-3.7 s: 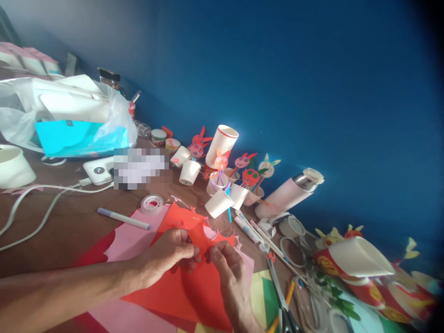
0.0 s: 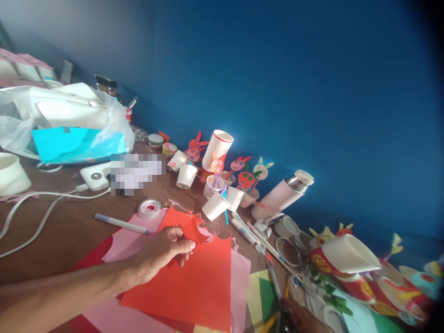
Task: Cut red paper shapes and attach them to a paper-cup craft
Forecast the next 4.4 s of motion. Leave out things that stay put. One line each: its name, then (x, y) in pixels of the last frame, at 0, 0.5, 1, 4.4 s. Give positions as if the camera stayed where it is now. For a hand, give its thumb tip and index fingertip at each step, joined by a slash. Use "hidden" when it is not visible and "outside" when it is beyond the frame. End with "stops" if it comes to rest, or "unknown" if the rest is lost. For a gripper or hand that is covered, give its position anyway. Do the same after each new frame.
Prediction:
small red paper piece: (195, 232) (195, 233) (192, 229) (203, 262)
left hand: (195, 242)/(188, 250) (194, 243)/(189, 250) (194, 240)/(190, 245) (203, 275)/(196, 285)

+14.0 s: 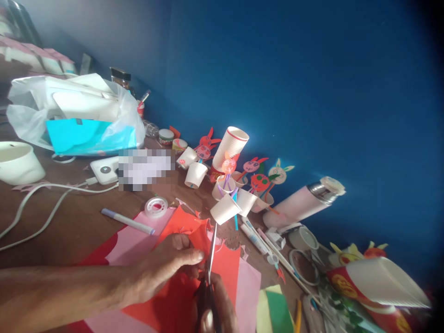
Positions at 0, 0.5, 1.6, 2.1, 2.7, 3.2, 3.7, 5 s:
left hand: (203, 254)/(202, 263) (204, 256)/(203, 265) (204, 259)/(204, 267) (203, 262)/(202, 268) (204, 263)/(207, 269) (201, 264)/(200, 274) (198, 264)/(195, 273) (200, 263)/(193, 266)

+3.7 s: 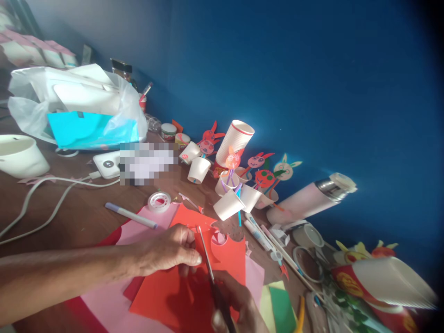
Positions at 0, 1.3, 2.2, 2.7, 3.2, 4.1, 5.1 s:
black-handled scissors: (212, 276) (214, 268) (217, 267) (217, 267) (217, 267) (218, 268) (222, 277)
small red paper piece: (200, 247) (205, 245) (211, 281) (217, 276) (205, 229) (206, 218) (203, 208)
left hand: (201, 260)/(198, 268) (204, 259)/(196, 262) (197, 294)/(189, 289) (207, 290)/(201, 290) (202, 239)/(196, 244) (202, 228)/(197, 234) (198, 217)/(193, 221)
right hand: (211, 311)/(204, 283) (232, 299)/(224, 268) (208, 287)/(223, 307) (216, 276)/(224, 302) (227, 286)/(225, 274) (227, 292)/(226, 268) (230, 313)/(216, 286)

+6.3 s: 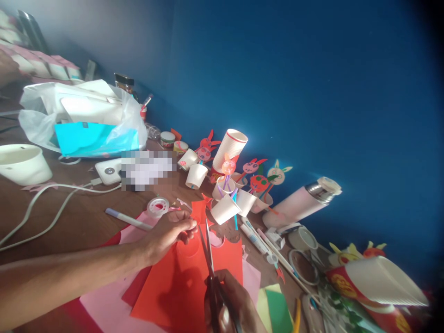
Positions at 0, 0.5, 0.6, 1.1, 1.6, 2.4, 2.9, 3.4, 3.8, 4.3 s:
small red paper piece: (199, 214) (199, 214) (199, 214) (199, 214) (199, 214) (201, 242) (202, 246) stops
left hand: (199, 221)/(193, 228) (198, 220)/(192, 226) (198, 222)/(193, 228) (197, 221)/(193, 228) (197, 222)/(193, 228) (199, 248)/(196, 252) (198, 252)/(194, 254) stops
right hand: (214, 293)/(206, 286) (217, 293)/(208, 290) (217, 300)/(207, 290) (219, 311)/(209, 289) (219, 305)/(208, 291) (215, 308)/(207, 292) (213, 307)/(204, 289) (219, 309)/(204, 291) (221, 314)/(204, 291) (219, 310)/(206, 295)

